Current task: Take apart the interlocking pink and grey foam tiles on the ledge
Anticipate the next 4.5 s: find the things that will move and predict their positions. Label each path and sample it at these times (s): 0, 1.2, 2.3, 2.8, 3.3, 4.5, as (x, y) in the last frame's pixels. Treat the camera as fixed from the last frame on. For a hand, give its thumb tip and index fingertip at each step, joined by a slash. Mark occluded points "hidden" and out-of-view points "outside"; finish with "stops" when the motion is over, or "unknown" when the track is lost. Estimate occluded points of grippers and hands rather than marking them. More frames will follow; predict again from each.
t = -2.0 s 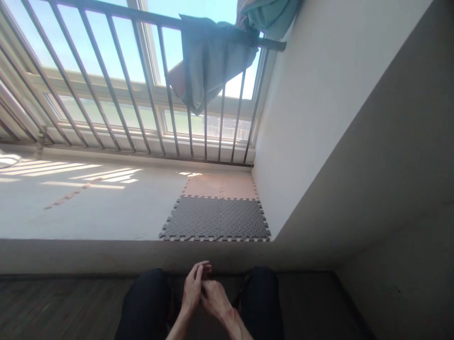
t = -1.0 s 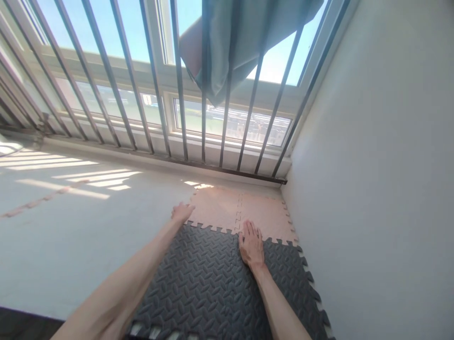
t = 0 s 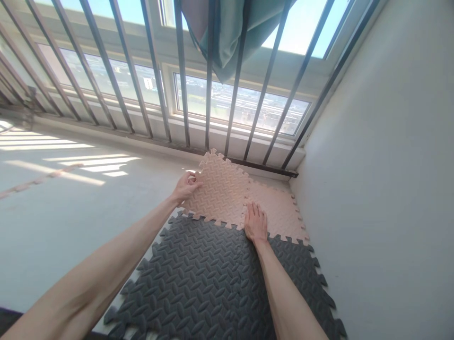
pink foam tile: (219, 191) (218, 190) (197, 213) (72, 229) (71, 234) (71, 234)
pink foam tile: (275, 212) (275, 212) (275, 212) (275, 212) (275, 212) (281, 203)
left hand: (206, 185)/(198, 178) (205, 217)/(204, 202) (181, 263)/(183, 255) (31, 273)/(8, 280) (44, 253)/(23, 263) (260, 199)/(257, 195)
right hand: (248, 213)/(249, 204) (237, 203)/(238, 204) (214, 241)/(217, 231) (243, 321)/(247, 289) (252, 306)/(255, 279) (262, 267)/(266, 245)

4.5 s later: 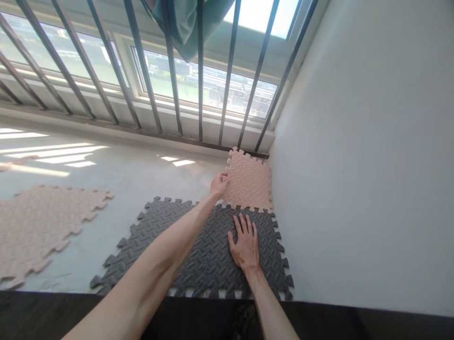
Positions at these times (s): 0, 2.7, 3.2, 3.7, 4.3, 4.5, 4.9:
pink foam tile: (248, 181) hidden outside stops
right hand: (230, 232)/(235, 216) (209, 292)/(211, 273) (210, 290)/(211, 272) (216, 266)/(218, 245) (220, 241)/(218, 222) stops

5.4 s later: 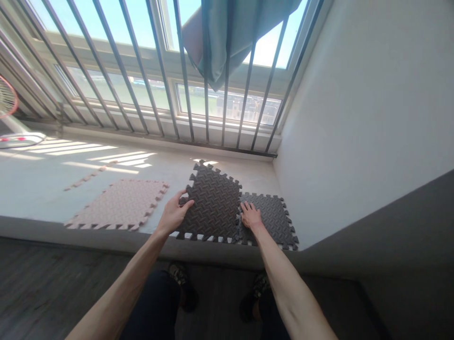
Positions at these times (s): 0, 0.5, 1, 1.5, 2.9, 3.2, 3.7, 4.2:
grey foam tile: (211, 203) (207, 209) (201, 215) (202, 219) (117, 204) stops
grey foam tile: (267, 219) (267, 219) (267, 219) (267, 219) (267, 219) (267, 219) (259, 230) (224, 239)
left hand: (195, 201)/(192, 192) (190, 205)/(186, 196) (180, 211)/(175, 203) (186, 248)/(186, 246) (111, 224)/(86, 230) (200, 234)/(197, 223) (227, 247)/(216, 233) (223, 270)/(218, 260)
right hand: (242, 214)/(241, 204) (243, 239)/(239, 229) (244, 232)/(240, 227) (231, 239)/(233, 231) (251, 272)/(245, 268) (285, 250)/(287, 242) (292, 254)/(295, 248) (241, 279)/(249, 264)

